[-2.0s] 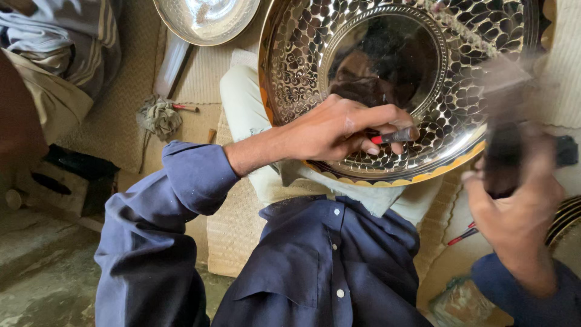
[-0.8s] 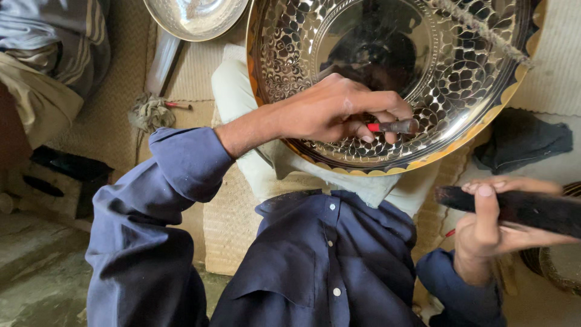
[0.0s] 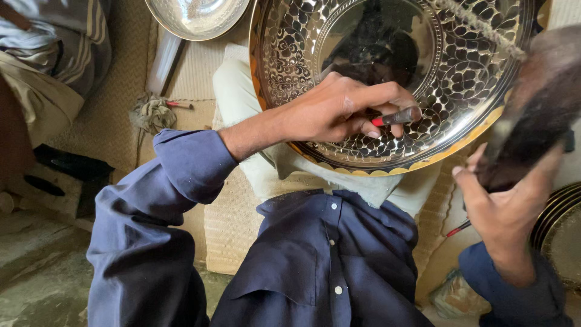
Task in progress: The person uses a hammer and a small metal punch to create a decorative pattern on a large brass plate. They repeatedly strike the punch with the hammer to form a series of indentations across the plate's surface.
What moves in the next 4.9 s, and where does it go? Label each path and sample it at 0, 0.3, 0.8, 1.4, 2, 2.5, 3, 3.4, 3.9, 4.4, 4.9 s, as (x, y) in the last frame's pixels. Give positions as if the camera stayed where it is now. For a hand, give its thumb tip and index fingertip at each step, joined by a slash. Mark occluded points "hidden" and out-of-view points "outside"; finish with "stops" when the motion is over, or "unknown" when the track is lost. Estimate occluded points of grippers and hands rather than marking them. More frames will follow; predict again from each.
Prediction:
small metal punch with red band: (395, 118) (390, 120) (397, 120) (400, 123) (400, 126) (403, 119) (402, 122) (402, 123) (404, 125) (332, 90) (352, 99)
dark wooden block hammer: (531, 114) (450, 121) (531, 108) (539, 118) (538, 187) (534, 128) (482, 117) (471, 122) (539, 110) (512, 115) (541, 86)
left hand: (374, 127)/(412, 102) (377, 128)/(415, 100) (376, 128)/(414, 106) (374, 130)/(420, 104) (375, 125)/(423, 112) (380, 125)/(416, 108) (372, 122)/(430, 97) (365, 124)/(430, 99) (360, 126)/(425, 102) (346, 110)/(336, 77) (351, 112)/(358, 84)
right hand: (464, 166)/(522, 115) (474, 164)/(523, 117) (477, 166)/(532, 123) (480, 170)/(529, 120) (487, 173)/(525, 162) (476, 161)/(562, 126) (487, 160)/(522, 119) (492, 162)/(514, 124) (484, 166)/(516, 139) (488, 158)/(572, 122) (527, 152)/(543, 145)

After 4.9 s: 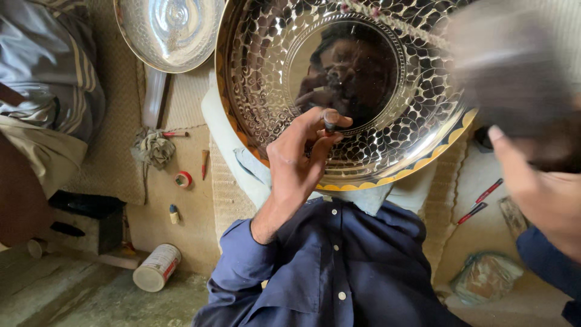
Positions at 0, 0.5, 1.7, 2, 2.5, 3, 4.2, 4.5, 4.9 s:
small metal punch with red band: (330, 123) (322, 122) (330, 122) (331, 123) (332, 124) hidden (318, 121) stops
dark wooden block hammer: (513, 77) (418, 96) (423, 83) (403, 113) (433, 84) (412, 114) (406, 100) (520, 71) (406, 84)
left hand: (331, 133)/(331, 110) (330, 133)/(322, 109) (330, 132)/(328, 114) (326, 134)/(327, 110) (331, 135)/(331, 113) (328, 137)/(337, 112) (332, 129)/(322, 108) stops
right hand: (510, 142)/(524, 134) (487, 135)/(475, 92) (476, 132)/(443, 75) (487, 131)/(440, 89) (489, 137)/(453, 87) (497, 135)/(450, 84) (506, 135)/(476, 95) (477, 132)/(468, 106) (477, 124)/(420, 77)

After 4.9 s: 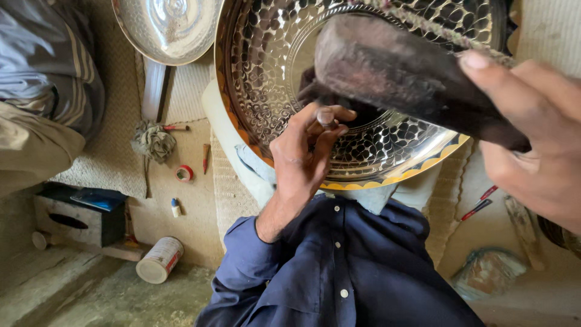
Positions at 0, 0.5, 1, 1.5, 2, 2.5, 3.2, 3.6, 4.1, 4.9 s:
small metal punch with red band: (325, 119) (329, 119) (333, 118) (335, 122) (359, 133) (363, 176) (366, 176) (368, 177) (368, 179) (372, 175)
dark wooden block hammer: (418, 80) (415, 106) (429, 74) (419, 103) (511, 185) (506, 198) (492, 188) (492, 184) (455, 183) (524, 203)
left hand: (335, 127)/(324, 103) (333, 129)/(330, 107) (334, 127)/(333, 111) (332, 129)/(332, 106) (355, 150)/(374, 117) (348, 187)/(393, 172) (347, 186)/(394, 173) (349, 186)/(394, 176) (350, 184)/(397, 176) (355, 189)/(396, 173)
right hand: (493, 123)/(435, 73) (512, 122)/(445, 84) (503, 122)/(459, 69) (520, 121)/(460, 85) (442, 171)/(515, 155) (429, 209)/(479, 194) (447, 202)/(469, 192) (452, 204)/(483, 186) (462, 205)/(491, 180) (457, 198)/(481, 187)

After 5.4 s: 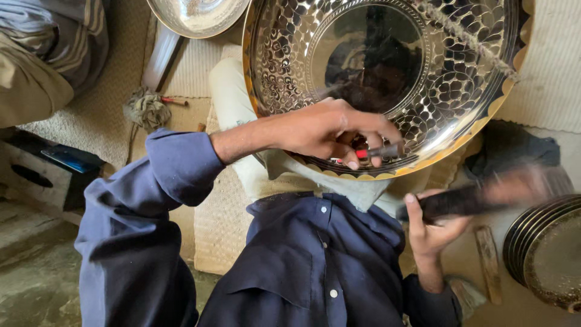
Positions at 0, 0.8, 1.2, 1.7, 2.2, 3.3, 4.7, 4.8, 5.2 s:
small metal punch with red band: (374, 153) (368, 164) (366, 164) (372, 167) (372, 165) (376, 150) stops
dark wooden block hammer: (486, 195) (424, 180) (425, 178) (487, 179) (440, 182) (483, 187) (507, 140) (431, 153) (431, 153)
left hand: (356, 165)/(403, 141) (351, 171)/(400, 158) (349, 171)/(398, 158) (352, 171)/(401, 158) (351, 169)/(400, 159) (341, 146)/(400, 138) (332, 145)/(401, 142) (333, 146)/(401, 141) (337, 148)/(401, 142)
right hand: (415, 196)/(471, 188) (431, 203)/(460, 194) (442, 204)/(477, 183) (443, 203)/(498, 174) (451, 208)/(478, 179) (417, 190)/(480, 181) (452, 182)/(499, 145) (452, 183)/(491, 145) (457, 182)/(488, 144)

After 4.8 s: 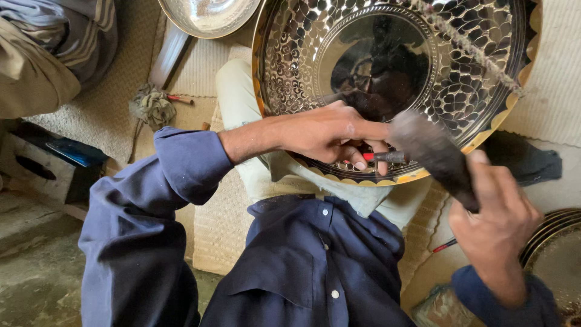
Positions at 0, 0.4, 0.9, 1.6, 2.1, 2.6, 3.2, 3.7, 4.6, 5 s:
small metal punch with red band: (382, 156) (382, 157) (386, 156) (390, 147) (385, 150) (388, 152) (389, 154) (388, 153) (392, 147) (392, 150)
dark wooden block hammer: (436, 159) (435, 160) (491, 162) (504, 200) (435, 160) (504, 157) (477, 162) (456, 163) (519, 208) (510, 153)
left hand: (338, 148)/(408, 147) (343, 151)/(408, 148) (341, 149)/(407, 147) (361, 149)/(412, 132) (362, 157)/(409, 142) (347, 147)/(410, 144) (344, 146)/(413, 145) (342, 145)/(412, 145) (357, 143)/(412, 137) (353, 143)/(415, 137)
right hand: (454, 190)/(497, 155) (460, 189)/(495, 154) (460, 192)/(514, 149) (425, 192)/(508, 192) (451, 195)/(483, 179) (453, 189)/(522, 157) (457, 193)/(514, 148) (470, 195)/(491, 157) (473, 197)/(561, 188) (457, 181)/(533, 146)

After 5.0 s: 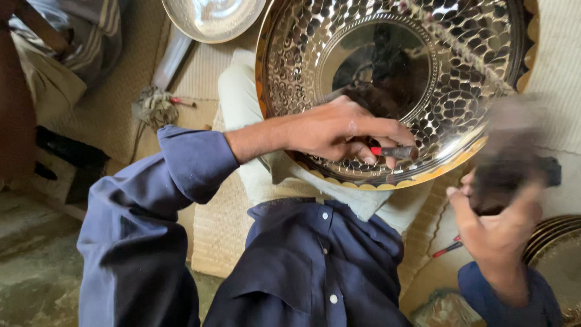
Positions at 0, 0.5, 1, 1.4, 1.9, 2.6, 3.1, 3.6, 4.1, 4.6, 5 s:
small metal punch with red band: (392, 152) (387, 152) (394, 154) (394, 152) (398, 146) (398, 153) (400, 156) (399, 157) (402, 159) (397, 155) (409, 141)
dark wooden block hammer: (508, 156) (444, 160) (499, 165) (512, 163) (552, 196) (513, 245) (526, 170) (451, 163) (527, 168) (461, 167) (490, 158)
left hand: (353, 145)/(415, 139) (358, 147)/(411, 143) (358, 146)/(415, 142) (358, 145)/(415, 142) (374, 150)/(412, 134) (363, 147)/(416, 146) (372, 154)/(423, 145) (372, 153)/(423, 145) (366, 148)/(426, 148) (366, 143)/(424, 142) (382, 144)/(427, 138)
right hand: (456, 184)/(531, 149) (465, 190)/(505, 153) (471, 192)/(523, 151) (482, 195)/(527, 160) (492, 196)/(518, 184) (464, 207)/(550, 225) (462, 195)/(506, 174) (469, 198)/(517, 171) (475, 194)/(527, 168) (487, 200)/(521, 183) (477, 196)/(496, 183)

